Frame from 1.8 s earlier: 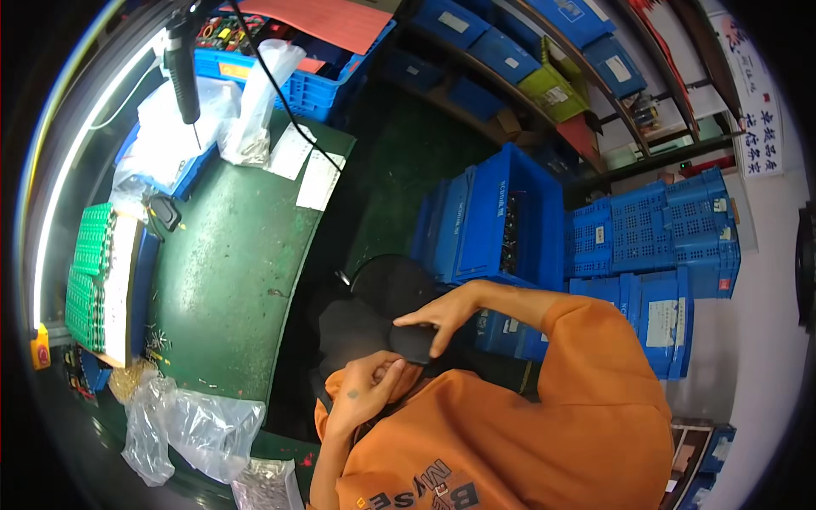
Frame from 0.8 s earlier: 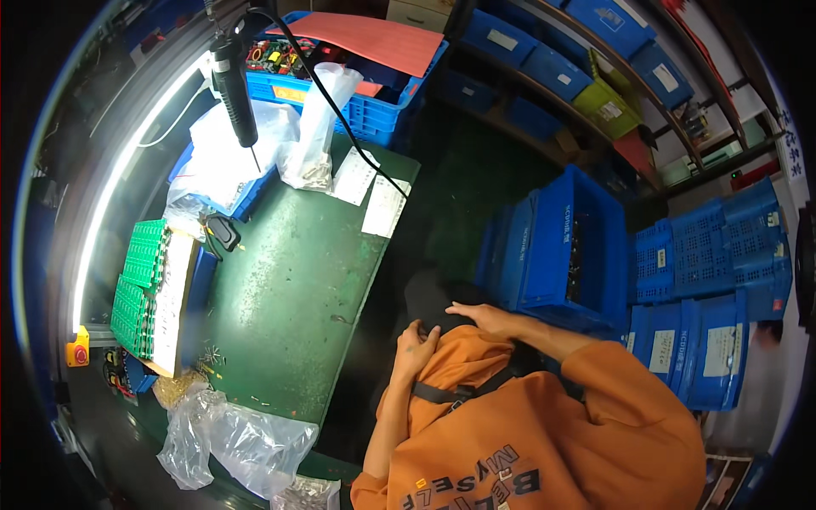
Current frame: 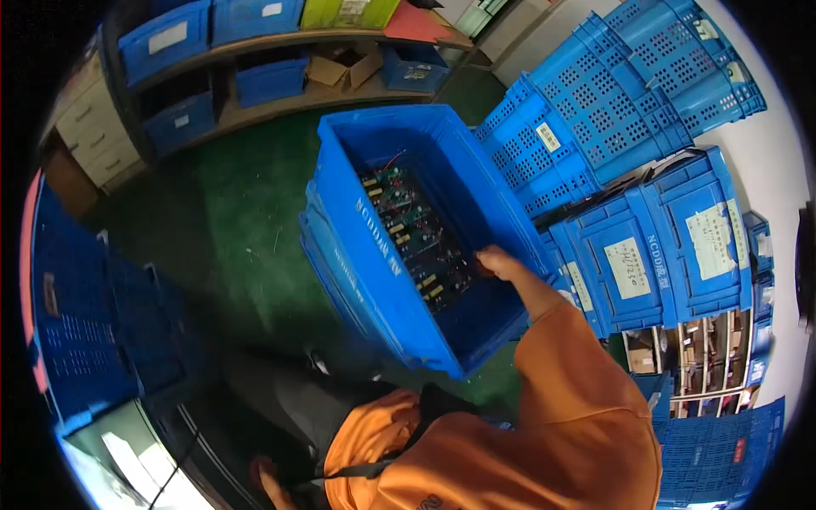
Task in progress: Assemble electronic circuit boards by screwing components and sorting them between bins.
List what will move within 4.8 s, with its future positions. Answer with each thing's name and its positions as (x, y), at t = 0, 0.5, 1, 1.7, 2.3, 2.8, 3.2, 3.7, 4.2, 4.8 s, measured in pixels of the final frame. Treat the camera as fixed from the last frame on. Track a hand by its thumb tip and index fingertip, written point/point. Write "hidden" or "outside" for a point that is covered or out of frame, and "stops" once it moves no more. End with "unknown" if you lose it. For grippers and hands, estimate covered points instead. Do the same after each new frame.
green circuit board with red wires: (445, 278) (445, 278) (445, 278) (445, 278) (445, 278) (430, 272) (436, 273) (439, 264) stops
left hand: (261, 452)/(263, 449) (263, 466)/(265, 465) (263, 478)/(266, 478) (257, 469)/(259, 470) (259, 466)/(261, 466) (267, 466)/(269, 467) stops
right hand: (476, 254)/(478, 260) (461, 262)/(463, 266) (448, 273)/(457, 278) (451, 311)/(447, 305) (457, 255)/(457, 255) (455, 259)/(456, 262) (461, 264)/(461, 270) (467, 265)/(465, 260) (462, 263)/(460, 262) (459, 268)/(457, 268)

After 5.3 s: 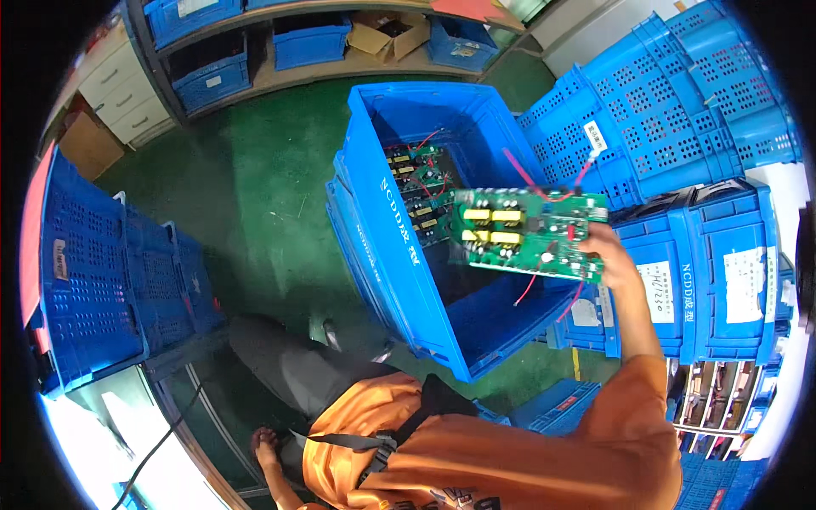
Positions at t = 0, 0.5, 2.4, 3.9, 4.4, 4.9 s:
green circuit board with red wires: (529, 233) (452, 401) hidden hidden hidden hidden
green circuit board with red wires: (431, 214) hidden hidden (522, 277) (545, 269) (561, 259)
left hand: (262, 430)/(263, 427) (312, 495)/(293, 449) outside outside outside outside
right hand: (582, 246)/(565, 230) (611, 285)/(568, 208) (771, 173)/(751, 155) (585, 269)/(583, 274) (614, 273)/(611, 273) (621, 273)/(622, 270)

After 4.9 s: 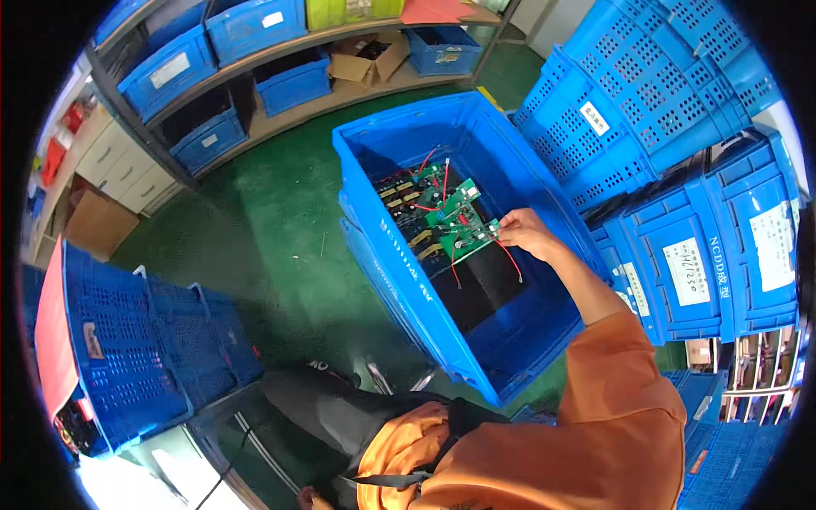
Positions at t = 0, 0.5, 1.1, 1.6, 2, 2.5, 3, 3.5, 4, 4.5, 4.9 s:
green circuit board with red wires: (451, 233) (479, 223) hidden hidden outside outside outside outside outside outside outside
left hand: (308, 491)/(306, 489) (299, 471)/(300, 472) outside/(282, 499) outside outside outside unknown
right hand: (498, 234)/(500, 229) (534, 167)/(528, 165) unknown

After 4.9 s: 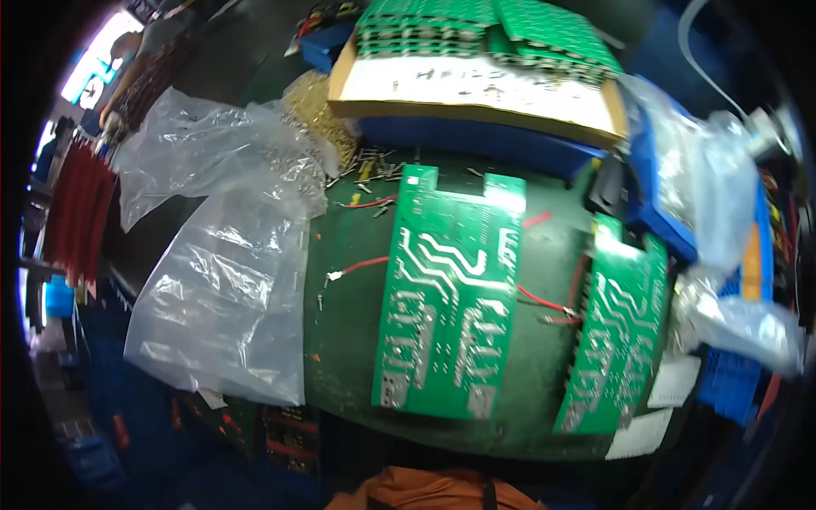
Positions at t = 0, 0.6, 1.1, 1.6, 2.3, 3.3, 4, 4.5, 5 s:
small metal terminal: hidden hidden hidden hidden hidden hidden hidden (413, 457) (384, 417)
left hand: (367, 449)/(369, 446) (347, 420)/(346, 415) (245, 429)/(246, 429) (223, 333)/(229, 335) (247, 285)/(253, 269) (246, 221)/(241, 212) (314, 433)/(335, 425) (431, 468)/(441, 441) (286, 241)/(303, 276)
right hand: (562, 438)/(556, 446) (518, 436)/(521, 442) outside outside/(422, 508) (442, 485)/(441, 487) (412, 493)/(413, 487) unknown

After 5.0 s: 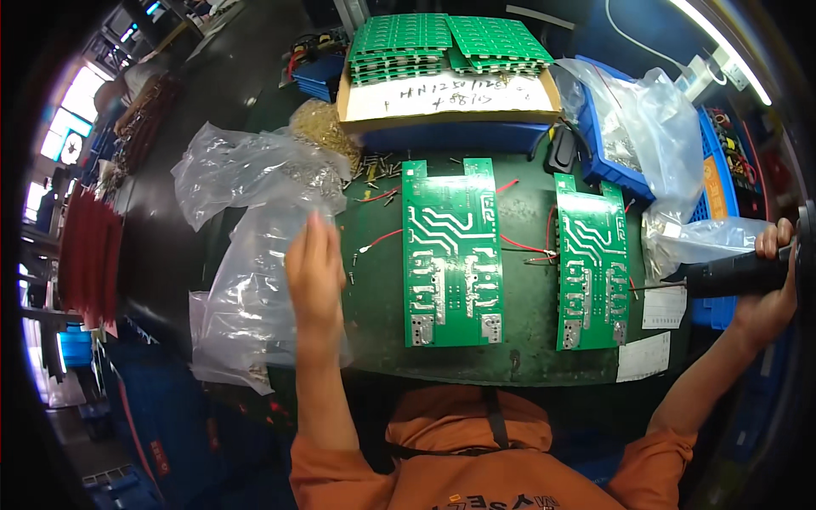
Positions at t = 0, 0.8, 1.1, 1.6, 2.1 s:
black electric screwdriver: (742, 274) (750, 335) (720, 380) (700, 411) (705, 404)
small silver screw: hidden (389, 235) (538, 369) (551, 389) (560, 385)
small metal terminal: (413, 354) (349, 254) (501, 381) (514, 394) (522, 390)
left hand: (318, 223)/(333, 248) (393, 246)/(389, 248) (529, 373)/(533, 366) (539, 389)/(547, 383) (550, 384)/(557, 380)

